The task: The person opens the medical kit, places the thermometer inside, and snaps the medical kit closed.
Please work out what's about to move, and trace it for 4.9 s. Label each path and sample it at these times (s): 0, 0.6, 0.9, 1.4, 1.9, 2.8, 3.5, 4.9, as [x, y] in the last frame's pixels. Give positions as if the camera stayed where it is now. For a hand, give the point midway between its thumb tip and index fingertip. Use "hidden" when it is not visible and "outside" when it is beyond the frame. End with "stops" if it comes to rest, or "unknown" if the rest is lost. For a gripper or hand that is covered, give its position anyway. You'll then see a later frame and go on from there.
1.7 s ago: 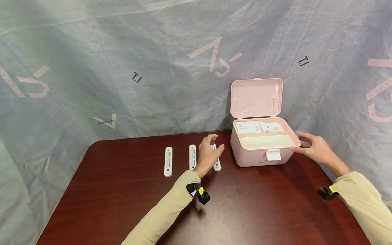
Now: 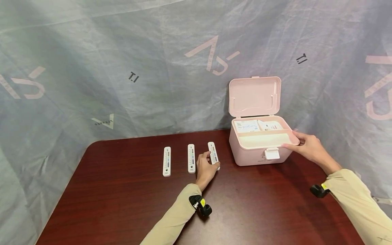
white thermometer case: [214, 156] [214, 155] [214, 154] [214, 153] [213, 151] [213, 146] [214, 143] [224, 139]
left hand: [215, 157] [217, 160] [216, 162] [214, 163] [212, 162] [210, 154] [209, 150] [217, 144]

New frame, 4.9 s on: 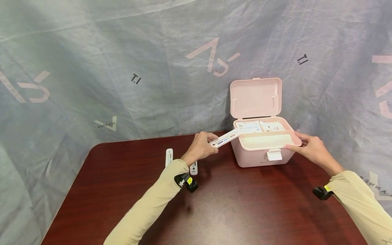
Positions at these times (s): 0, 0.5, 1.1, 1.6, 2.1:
white thermometer case: [225, 139] [229, 138] [233, 138] [237, 137] [240, 137]
left hand: [219, 145] [223, 143] [227, 143] [230, 141] [232, 141]

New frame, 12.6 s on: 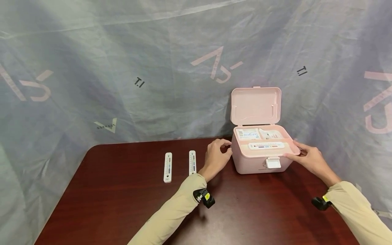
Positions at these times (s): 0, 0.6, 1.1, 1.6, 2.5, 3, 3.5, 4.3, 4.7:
left hand: [232, 147] [220, 154] [210, 158] [203, 161] [195, 168] [196, 169] [195, 170] stops

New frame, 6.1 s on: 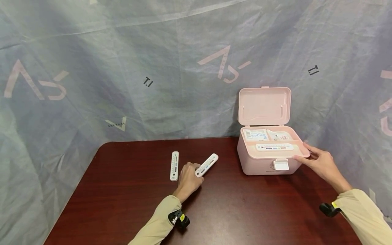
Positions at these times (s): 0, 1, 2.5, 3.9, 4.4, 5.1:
white thermometer case: [207, 165] [216, 158] [230, 154] [239, 151] [244, 150] [248, 149]
left hand: [201, 172] [209, 166] [221, 159] [230, 155] [235, 154] [239, 153]

